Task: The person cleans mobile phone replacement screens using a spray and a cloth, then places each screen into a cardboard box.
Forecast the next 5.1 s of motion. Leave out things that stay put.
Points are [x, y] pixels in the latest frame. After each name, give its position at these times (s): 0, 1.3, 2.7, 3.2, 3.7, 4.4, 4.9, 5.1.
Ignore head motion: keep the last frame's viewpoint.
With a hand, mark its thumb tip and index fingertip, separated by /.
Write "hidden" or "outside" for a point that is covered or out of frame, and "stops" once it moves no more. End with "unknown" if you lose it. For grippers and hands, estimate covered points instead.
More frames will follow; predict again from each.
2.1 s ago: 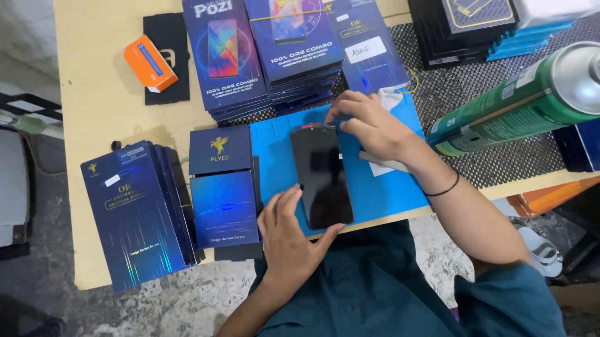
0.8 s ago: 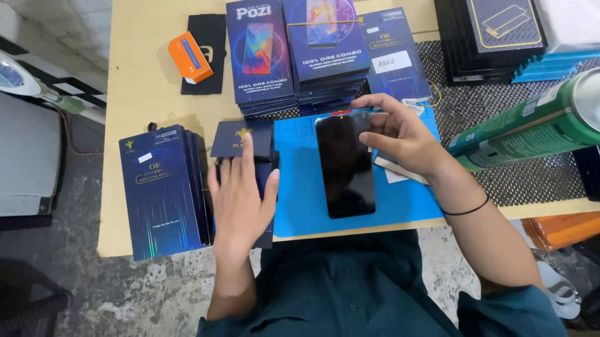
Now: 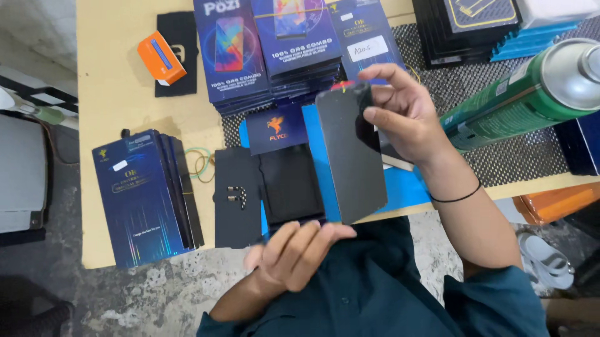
black phone replacement screen: [352, 153] [344, 197] [338, 206] [307, 169] [297, 169] stops
dark blue Flyco cardboard box: [286, 168] [292, 178] [300, 178] [295, 175] [296, 175] [298, 173] stops
left hand: [352, 231]/[327, 224] [290, 267]/[305, 265] [297, 200]/[288, 197] [296, 268]/[294, 256] [292, 258]/[286, 250] [302, 257]/[304, 229] [295, 200]/[284, 180] [297, 201]/[287, 182]
right hand: [365, 111]/[362, 79] [346, 149]/[333, 113] [341, 165]/[320, 121] [316, 134]/[311, 88] [308, 139]/[303, 101] [308, 141]/[298, 108] [308, 141]/[299, 95] [308, 137]/[305, 89]

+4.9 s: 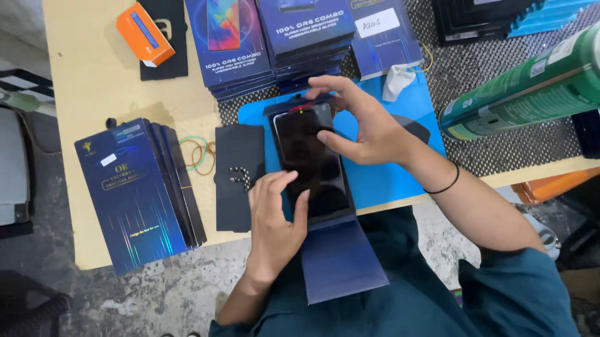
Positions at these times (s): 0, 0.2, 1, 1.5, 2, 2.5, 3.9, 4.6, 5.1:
black foam insert sheet: [240, 178] [240, 178] [240, 178] [232, 176] [304, 164] [310, 159] [316, 175] hidden hidden
left hand: [305, 192]/[293, 171] [306, 193]/[296, 173] [313, 197]/[309, 173] [246, 189]/[220, 175] [304, 189]/[280, 153] [323, 195]/[307, 173] [287, 214]/[294, 193] [305, 200]/[287, 159] [303, 198]/[279, 157]
right hand: [320, 128]/[310, 77] [321, 124]/[318, 71] [336, 112]/[320, 111] [330, 112]/[315, 87] [341, 104]/[319, 89] [335, 113]/[318, 95] [365, 200]/[365, 193] [341, 189]/[327, 139] [331, 178]/[333, 131]

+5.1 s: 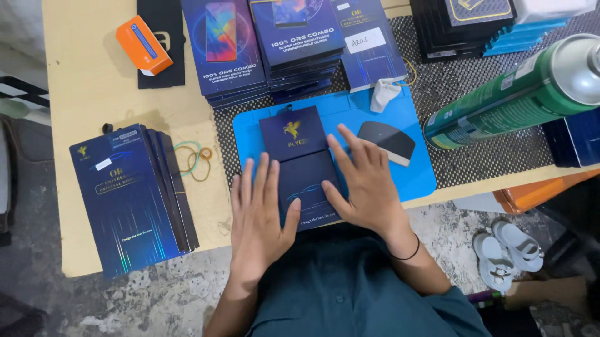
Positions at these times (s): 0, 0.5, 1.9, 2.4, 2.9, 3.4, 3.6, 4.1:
small white cleaning cloth: [384, 95] [384, 95] [362, 119] [361, 124] outside outside outside outside
left hand: [298, 201]/[275, 161] [299, 202]/[278, 165] [299, 194]/[289, 162] [299, 194]/[289, 161] [298, 191]/[288, 160] [297, 190]/[285, 160] [297, 191]/[287, 161] [300, 194]/[292, 164]
right hand: [324, 181]/[327, 136] [323, 182]/[323, 145] [362, 131]/[354, 121] [358, 131]/[354, 121] outside outside outside outside

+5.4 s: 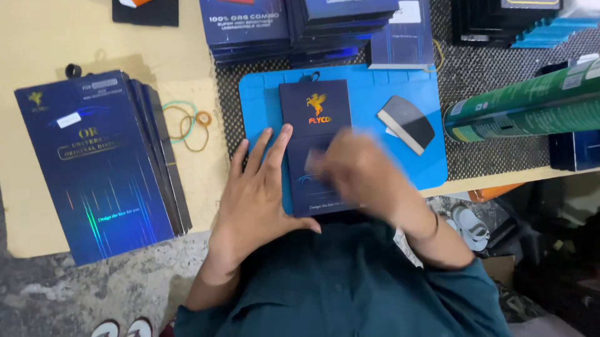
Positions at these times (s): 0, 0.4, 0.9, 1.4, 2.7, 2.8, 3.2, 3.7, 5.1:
small white cleaning cloth: [314, 163] [295, 163] [306, 100] [295, 79] [316, 118] [314, 89] [313, 108] [329, 108] [329, 145]
left hand: [326, 231]/[284, 137] [326, 231]/[283, 138] [328, 231]/[283, 137] [326, 229]/[299, 143] [325, 225]/[299, 140] [325, 226]/[298, 141] [325, 226]/[299, 141] [329, 227]/[303, 141] [330, 227]/[304, 144]
right hand: [315, 175]/[305, 183] [303, 158]/[304, 165] [301, 107]/[309, 120] [299, 91]/[290, 97] [318, 111]/[313, 114] [321, 95]/[317, 106] [310, 109]/[313, 114] [328, 107]/[324, 106] [338, 158]/[323, 151]

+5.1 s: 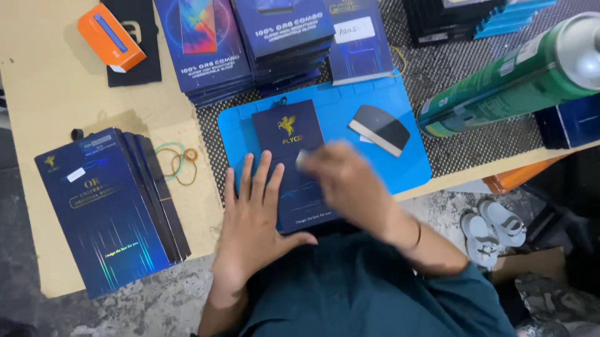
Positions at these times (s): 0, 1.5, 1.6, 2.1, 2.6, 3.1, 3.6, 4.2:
dark blue Flyco cardboard box: [297, 167] [308, 183] [310, 182] [309, 179] [321, 172] [312, 173] stops
small white cleaning cloth: [304, 161] [314, 235] [313, 235] [317, 219] [331, 186] stops
left hand: [319, 238]/[280, 164] [332, 236]/[295, 187] [339, 238]/[299, 184] [276, 240]/[289, 162] [316, 207]/[289, 162] [323, 215]/[297, 170] [318, 245]/[304, 202] [309, 219]/[306, 210]
right hand: [315, 171]/[300, 167] [320, 239]/[310, 233] [320, 236]/[311, 232] [320, 212]/[315, 215] [338, 183]/[332, 184] [334, 185]/[326, 183] stops

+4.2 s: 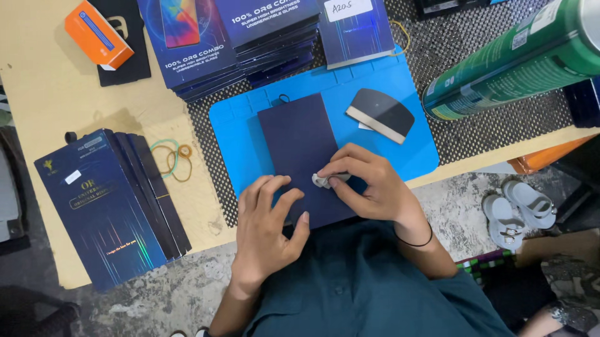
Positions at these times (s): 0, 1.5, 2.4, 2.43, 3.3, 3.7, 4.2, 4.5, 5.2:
small white cleaning cloth: [322, 180] outside [352, 201] [342, 201] [297, 213] [290, 227] [333, 186] [328, 168] [315, 120]
left hand: [304, 213]/[301, 203] [326, 215]/[302, 185] [334, 241]/[300, 187] [334, 240]/[299, 185] [324, 233]/[291, 185] [319, 220]/[289, 185] [325, 227]/[289, 187] [325, 228]/[291, 187] [322, 230]/[290, 189]
right hand: [329, 175]/[317, 176] outside [361, 203]/[355, 202] [349, 200]/[345, 203] [304, 203]/[298, 214] [289, 216]/[299, 224] [332, 198]/[332, 197] [328, 181]/[329, 181] [316, 126]/[317, 135]

